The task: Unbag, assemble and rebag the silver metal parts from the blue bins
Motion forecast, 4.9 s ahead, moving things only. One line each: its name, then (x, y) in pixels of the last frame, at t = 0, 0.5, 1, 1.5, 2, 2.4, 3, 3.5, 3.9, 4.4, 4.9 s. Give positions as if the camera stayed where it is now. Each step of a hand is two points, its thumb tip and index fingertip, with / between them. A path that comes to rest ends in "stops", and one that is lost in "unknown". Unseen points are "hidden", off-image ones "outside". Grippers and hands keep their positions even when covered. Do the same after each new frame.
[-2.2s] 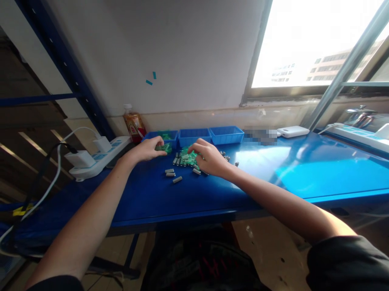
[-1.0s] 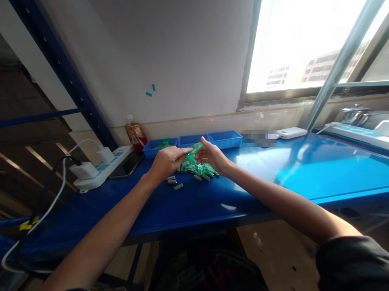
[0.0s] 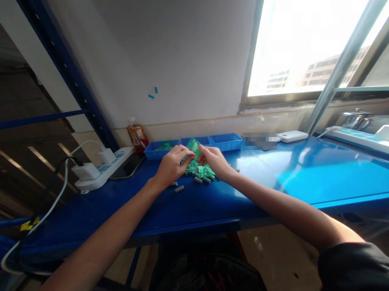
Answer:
small green plastic bag: (194, 147) (185, 154) hidden hidden hidden hidden hidden hidden hidden hidden hidden
small green plastic bag: hidden hidden hidden (204, 158) (195, 153) (190, 155) (195, 147) (191, 151) (192, 150) (193, 153) (188, 154)
left hand: (193, 157)/(194, 157) (184, 150)/(181, 156) (164, 147)/(160, 151) (191, 166)/(187, 160) (193, 160)/(191, 158) (185, 147)/(188, 160) (194, 156)/(196, 156) (187, 152)/(188, 153) (187, 148)/(192, 156) (189, 153)/(190, 153) (184, 145)/(188, 157)
right hand: (197, 146)/(196, 159) (197, 156)/(189, 151) (205, 155)/(196, 160) (211, 151)/(200, 154) (197, 149)/(195, 160) (197, 157)/(191, 153) (199, 149)/(199, 157) (196, 153)/(193, 155) (197, 153)/(195, 156) (198, 148)/(195, 156) (196, 156)/(190, 152)

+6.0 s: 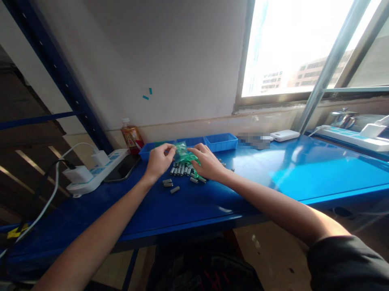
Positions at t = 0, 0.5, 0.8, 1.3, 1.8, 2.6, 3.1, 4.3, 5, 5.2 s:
small green plastic bag: hidden hidden (198, 161) (195, 158) (190, 158) (188, 156) (192, 155) (186, 153) hidden hidden
left hand: (175, 146)/(175, 148) (182, 158)/(180, 152) (187, 164)/(186, 158) (188, 160)/(187, 156) (186, 154)/(185, 158) (182, 148)/(185, 158) (185, 157)/(188, 156) (182, 148)/(181, 154) (173, 154)/(173, 154) (184, 161)/(185, 159)
right hand: (195, 161)/(187, 149) (211, 146)/(203, 140) (205, 163)/(197, 158) (202, 160)/(197, 155) (197, 161)/(191, 155) (198, 156)/(187, 152) (192, 155)/(196, 159) (194, 159)/(186, 154) (197, 156)/(196, 152) (199, 156)/(198, 153)

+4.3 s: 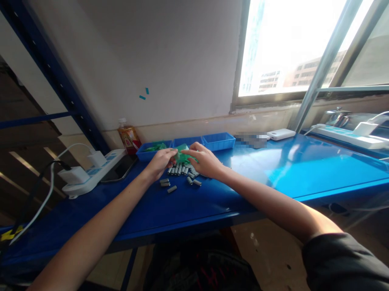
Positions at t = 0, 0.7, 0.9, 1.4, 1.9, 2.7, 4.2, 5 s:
small green plastic bag: hidden (199, 154) (199, 154) (188, 156) (190, 155) (183, 149) (177, 154) hidden
left hand: (179, 147)/(178, 153) (170, 153)/(170, 153) (181, 160)/(182, 159) (176, 158)/(182, 150) (182, 153)/(185, 151) (180, 150)/(178, 153) (172, 145)/(172, 150) (172, 152)/(170, 149)
right hand: (191, 158)/(182, 153) (194, 155)/(193, 152) (196, 155)/(195, 152) (192, 159)/(191, 157) (194, 141)/(191, 154) (190, 155)/(189, 158) (190, 158)/(182, 150) (199, 162)/(200, 148)

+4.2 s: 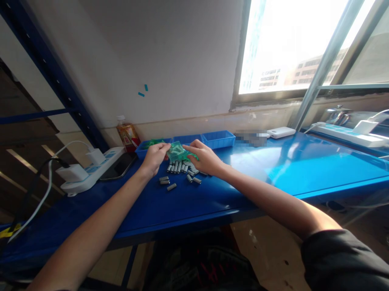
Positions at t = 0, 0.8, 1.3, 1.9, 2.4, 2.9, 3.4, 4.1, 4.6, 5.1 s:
small green plastic bag: hidden (198, 153) (189, 154) (187, 153) (182, 150) (191, 146) (191, 143) (190, 153) (182, 153) (162, 140)
left hand: (172, 142)/(171, 148) (171, 150)/(170, 147) (187, 155)/(185, 157) (182, 155)/(186, 151) (178, 141)/(184, 155) (188, 159)/(191, 154) (171, 141)/(168, 146) (186, 155)/(188, 150) (179, 146)/(179, 153) (158, 137)/(155, 141)
right hand: (190, 155)/(181, 148) (199, 159)/(200, 146) (189, 161)/(186, 147) (191, 143)/(192, 145) (190, 154)/(183, 156) (191, 146)/(192, 152) (194, 145)/(195, 150) (191, 144)/(191, 155) (189, 155)/(180, 151) (198, 152)/(188, 155)

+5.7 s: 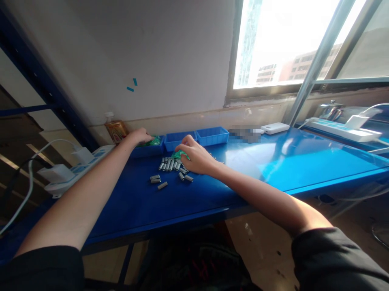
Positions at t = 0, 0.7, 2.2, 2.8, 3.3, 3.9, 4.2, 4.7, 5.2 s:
silver metal cylinder: hidden hidden (173, 154) (174, 152) (173, 151) (198, 139) (196, 137) hidden hidden
silver metal cylinder: hidden hidden hidden hidden hidden hidden hidden (170, 168) (171, 152)
right hand: (184, 155)/(175, 152) (182, 158)/(180, 154) (177, 157)/(179, 160) (175, 158)/(178, 154) (177, 151)/(179, 153) (198, 138)/(199, 137) (195, 138)/(196, 137) (196, 138)/(196, 132) (174, 161)/(172, 153)

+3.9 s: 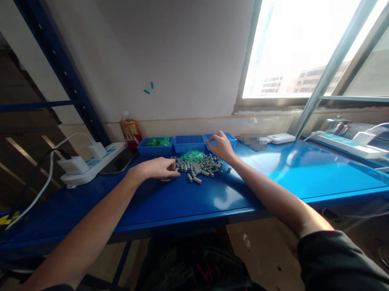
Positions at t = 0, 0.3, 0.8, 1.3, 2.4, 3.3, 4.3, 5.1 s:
silver metal cylinder: hidden hidden (179, 168) (182, 153) (191, 143) hidden hidden hidden
left hand: (180, 173)/(173, 173) (178, 173)/(175, 173) (178, 169)/(176, 172) (183, 151)/(178, 162) (184, 157)/(184, 159) (185, 171)/(181, 168) (182, 163)/(185, 163) (184, 152)/(186, 147)
right hand: (207, 142)/(208, 141) (204, 142)/(205, 140) (205, 142)/(205, 136) (184, 161)/(183, 154) (192, 144)/(193, 144) (206, 151)/(199, 143) (206, 148)/(204, 146) (187, 159)/(186, 156)

